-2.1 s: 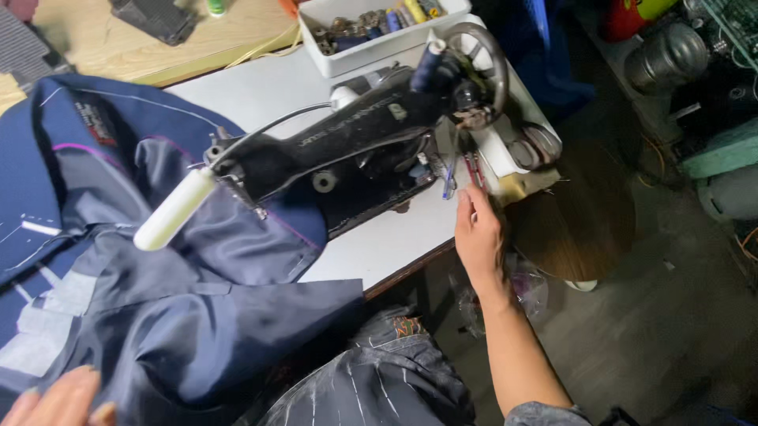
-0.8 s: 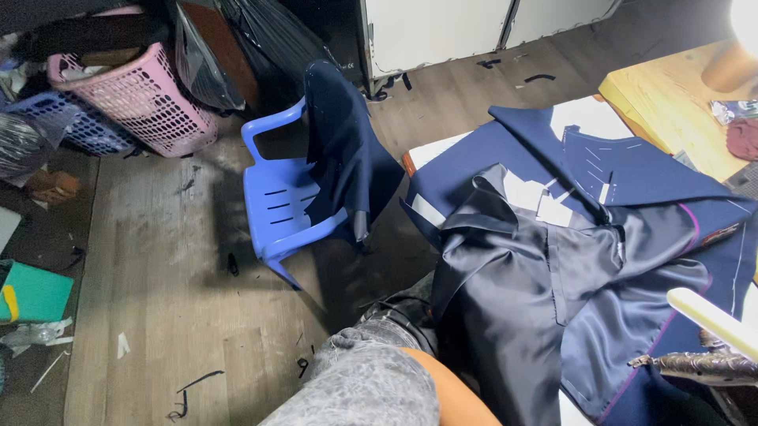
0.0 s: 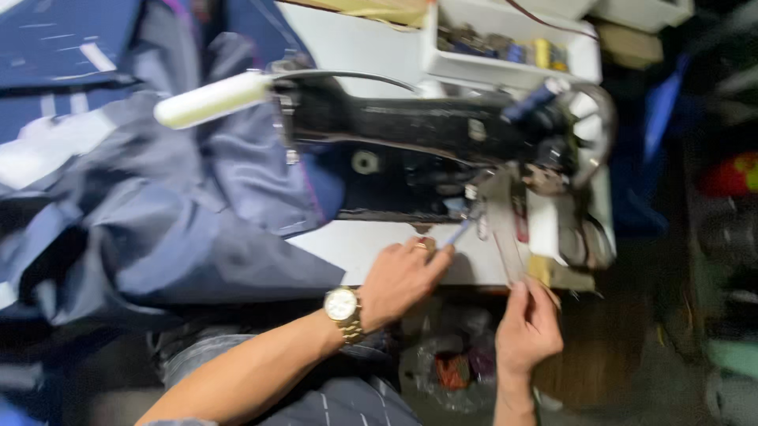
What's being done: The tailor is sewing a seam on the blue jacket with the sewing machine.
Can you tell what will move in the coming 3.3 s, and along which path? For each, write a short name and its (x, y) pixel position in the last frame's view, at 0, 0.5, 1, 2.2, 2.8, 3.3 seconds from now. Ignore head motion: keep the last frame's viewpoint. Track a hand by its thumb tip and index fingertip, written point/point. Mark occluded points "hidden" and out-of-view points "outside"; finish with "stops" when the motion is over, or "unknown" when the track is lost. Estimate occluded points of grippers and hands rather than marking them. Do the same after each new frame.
blue and clear ballpoint pen: (457, 233) (466, 244) (467, 269) outside outside outside
small clear plastic ruler: (506, 240) (425, 290) (285, 317) outside outside (7, 147)
left hand: (439, 275)/(450, 256) (423, 267)/(423, 283) (283, 315)/(296, 316) outside outside outside
right hand: (522, 291)/(523, 290) (474, 254)/(482, 253) (461, 281)/(465, 292) (23, 226)/(57, 237) (27, 140)/(27, 144) (26, 113)/(30, 101)

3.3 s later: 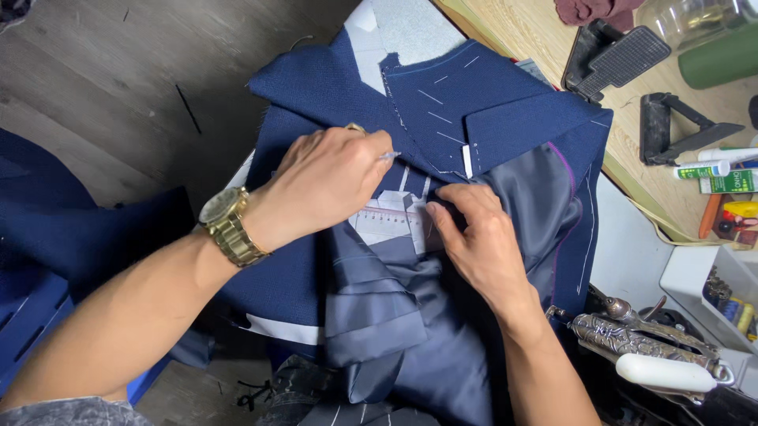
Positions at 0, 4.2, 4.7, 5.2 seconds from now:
blue and clear ballpoint pen: (384, 156) (371, 346) (391, 383) (372, 274)
small clear plastic ruler: (387, 217) (422, 262) stops
left hand: (384, 166)/(381, 171) (412, 338)/(416, 330) (439, 373)/(424, 387) (410, 263)/(412, 265)

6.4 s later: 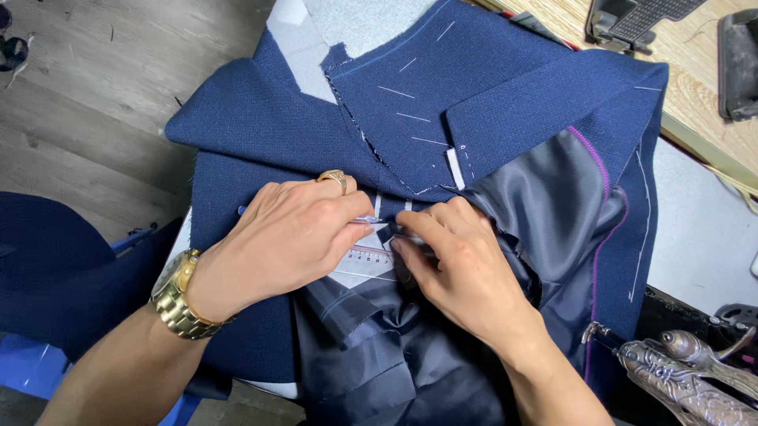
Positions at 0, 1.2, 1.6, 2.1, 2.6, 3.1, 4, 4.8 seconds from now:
small clear plastic ruler: (365, 254) (358, 252) (363, 253) (373, 250) (367, 245) (360, 244) (367, 235) (372, 235)
left hand: (368, 233)/(349, 230) (364, 230)/(341, 219) (372, 229)/(342, 221) (373, 224)/(342, 219) (374, 222)/(338, 216) (374, 226)/(342, 212) (362, 225)/(344, 207) (362, 225)/(337, 215)
right hand: (398, 252)/(397, 226) (386, 238)/(390, 227) (408, 253)/(410, 246) (391, 277)/(398, 269) (362, 310)/(370, 290) (343, 320)/(361, 289) (337, 320)/(357, 292) (341, 314)/(357, 289)

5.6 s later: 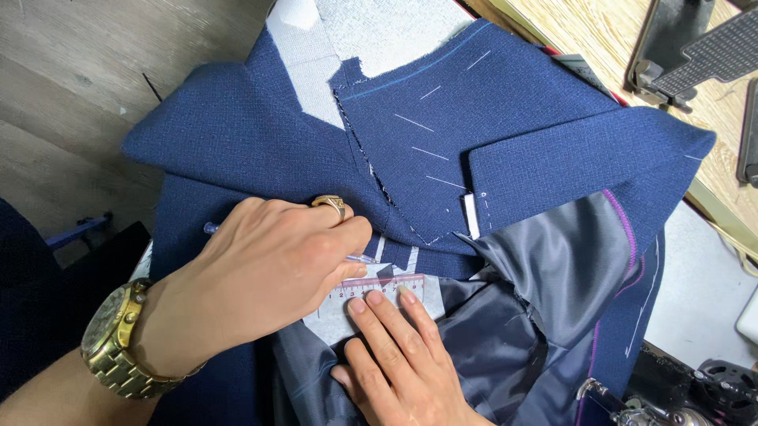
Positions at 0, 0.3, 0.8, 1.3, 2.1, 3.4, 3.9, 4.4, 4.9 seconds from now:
blue and clear ballpoint pen: (353, 257) (355, 259) (360, 258) (357, 259) (356, 259) (364, 253) (339, 238) (244, 314) (375, 269)
small clear plastic ruler: (375, 286) (375, 287) (377, 288) (377, 288) (376, 287) (377, 288) (375, 297) (388, 292) (394, 289)
left hand: (363, 272)/(335, 259) (363, 277)/(338, 261) (365, 274)/(338, 260) (365, 270)/(334, 263) (358, 269)/(334, 262) (368, 263)/(351, 273) (353, 261)/(354, 224) (349, 286)/(365, 264) (406, 292)/(393, 294)
right hand: (333, 381)/(352, 353) (332, 381)/(353, 352) (330, 379)/(349, 350) (333, 378)/(353, 350) (334, 376)/(354, 350) (332, 372)/(353, 343) (339, 383)/(357, 351) (347, 374)/(363, 346) (347, 366)/(365, 342)

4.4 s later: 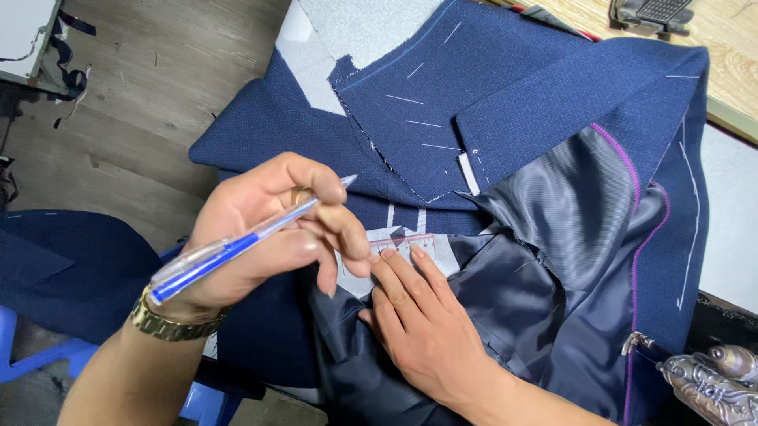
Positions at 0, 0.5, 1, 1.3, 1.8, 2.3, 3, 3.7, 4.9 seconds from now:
blue and clear ballpoint pen: (249, 240) (367, 221) (371, 238) (369, 236) (387, 230) (391, 235) (394, 244) (357, 220) (334, 231)
small clear plastic ruler: (392, 247) (400, 247) (404, 245) (405, 245) (415, 250) (421, 249) (424, 253) (410, 249) (384, 250)
left hand: (324, 218)/(342, 206) (393, 237)/(387, 242) (390, 242)/(370, 251) (388, 240)/(367, 246) (406, 240)/(390, 241) (416, 245)/(401, 242) (419, 243)/(407, 240) (402, 222)/(379, 232) (340, 239)/(320, 248)

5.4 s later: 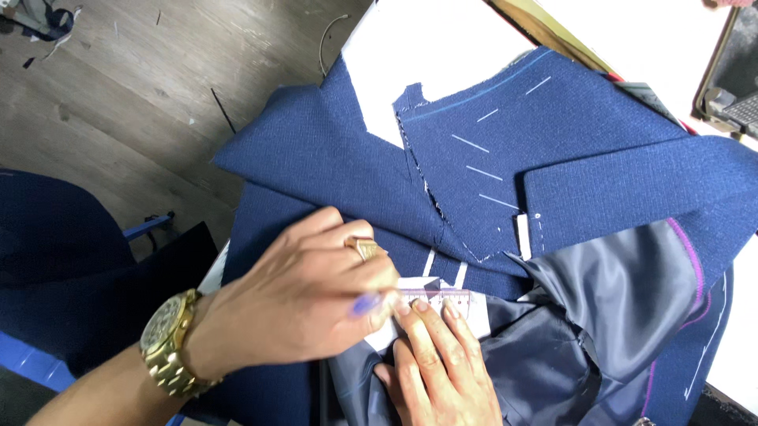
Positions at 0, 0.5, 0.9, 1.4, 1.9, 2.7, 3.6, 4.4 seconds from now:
blue and clear ballpoint pen: (373, 303) (367, 297) (373, 318) (379, 320) (382, 271) (388, 321) (382, 305) (375, 289)
left hand: (390, 300)/(372, 302) (379, 276)/(348, 290) (379, 286)/(364, 298) (377, 282)/(361, 296) (398, 301)/(404, 297) (383, 306)/(386, 308) (425, 301)/(397, 295) (411, 295)/(397, 294)
right hand: (374, 375)/(395, 343) (379, 379)/(398, 346) (385, 370)/(398, 346) (398, 356)/(393, 339) (383, 379)/(401, 347) (378, 371)/(395, 340) stops

